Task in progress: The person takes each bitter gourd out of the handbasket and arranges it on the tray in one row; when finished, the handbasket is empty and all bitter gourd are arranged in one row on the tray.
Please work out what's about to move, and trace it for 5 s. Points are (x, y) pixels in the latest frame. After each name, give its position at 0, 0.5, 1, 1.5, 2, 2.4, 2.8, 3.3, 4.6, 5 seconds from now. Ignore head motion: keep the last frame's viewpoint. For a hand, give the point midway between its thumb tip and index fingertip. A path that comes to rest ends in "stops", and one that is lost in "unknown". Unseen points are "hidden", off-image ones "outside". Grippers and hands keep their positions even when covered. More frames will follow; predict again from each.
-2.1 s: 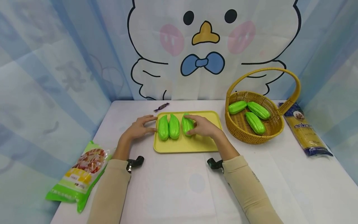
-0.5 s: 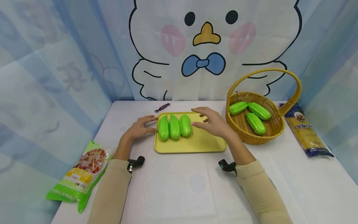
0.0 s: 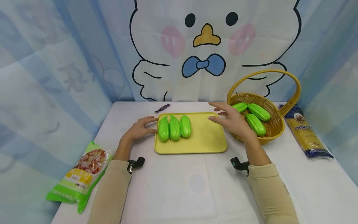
green bitter gourd: (256, 124) (256, 124) (256, 124) (256, 124) (255, 125) (254, 125) (253, 125) (253, 124) (247, 108) (243, 110)
right hand: (210, 110) (227, 107) (241, 106) (248, 110) (248, 115) (249, 118) (247, 119) (246, 119) (244, 106) (240, 110)

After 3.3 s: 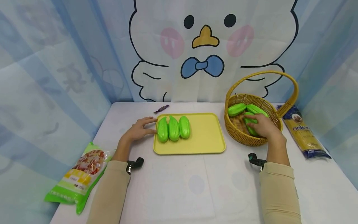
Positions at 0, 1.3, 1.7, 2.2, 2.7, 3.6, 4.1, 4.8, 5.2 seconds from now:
green bitter gourd: (251, 124) (245, 109) (241, 111) (230, 116) (219, 111) (202, 119) (197, 127) stops
right hand: (245, 120) (243, 107) (239, 110) (228, 115) (217, 110) (199, 119) (196, 124) (194, 126) (194, 126)

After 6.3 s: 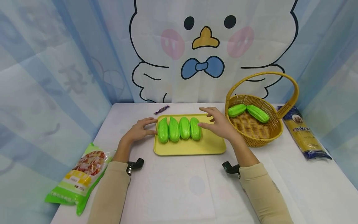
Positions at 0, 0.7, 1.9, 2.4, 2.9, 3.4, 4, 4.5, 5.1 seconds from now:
right hand: (200, 116) (224, 104) (235, 104) (234, 107) (234, 109) (234, 112) (233, 114) (237, 109) (238, 110)

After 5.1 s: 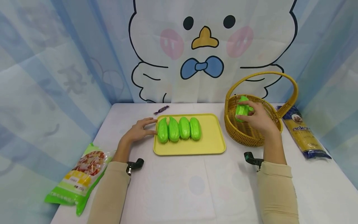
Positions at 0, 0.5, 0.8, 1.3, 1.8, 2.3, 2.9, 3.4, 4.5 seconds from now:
green bitter gourd: (242, 109) (242, 114) (239, 119) (227, 119) (218, 118) (212, 121) (209, 125) (207, 128) (206, 128)
right hand: (237, 110) (239, 116) (238, 123) (225, 122) (215, 121) (209, 122) (205, 126) stops

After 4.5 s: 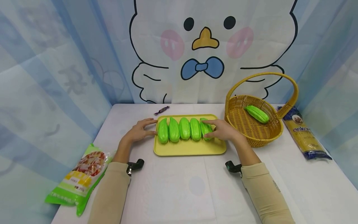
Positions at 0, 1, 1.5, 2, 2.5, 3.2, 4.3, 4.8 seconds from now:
green bitter gourd: (257, 114) (257, 114) (257, 114) (257, 114) (257, 114) (256, 112) (254, 117) (252, 119)
right hand: (204, 128) (205, 126) (220, 115) (241, 109) (245, 108) (248, 109) (249, 115) (246, 116)

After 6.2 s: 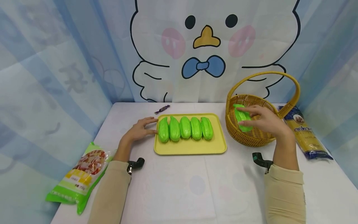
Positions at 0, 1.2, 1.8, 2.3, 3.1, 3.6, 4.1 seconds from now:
green bitter gourd: (243, 118) (220, 121) (217, 123) (216, 124) (216, 126) stops
right hand: (238, 116) (216, 120) (212, 121) (212, 122) (213, 122) stops

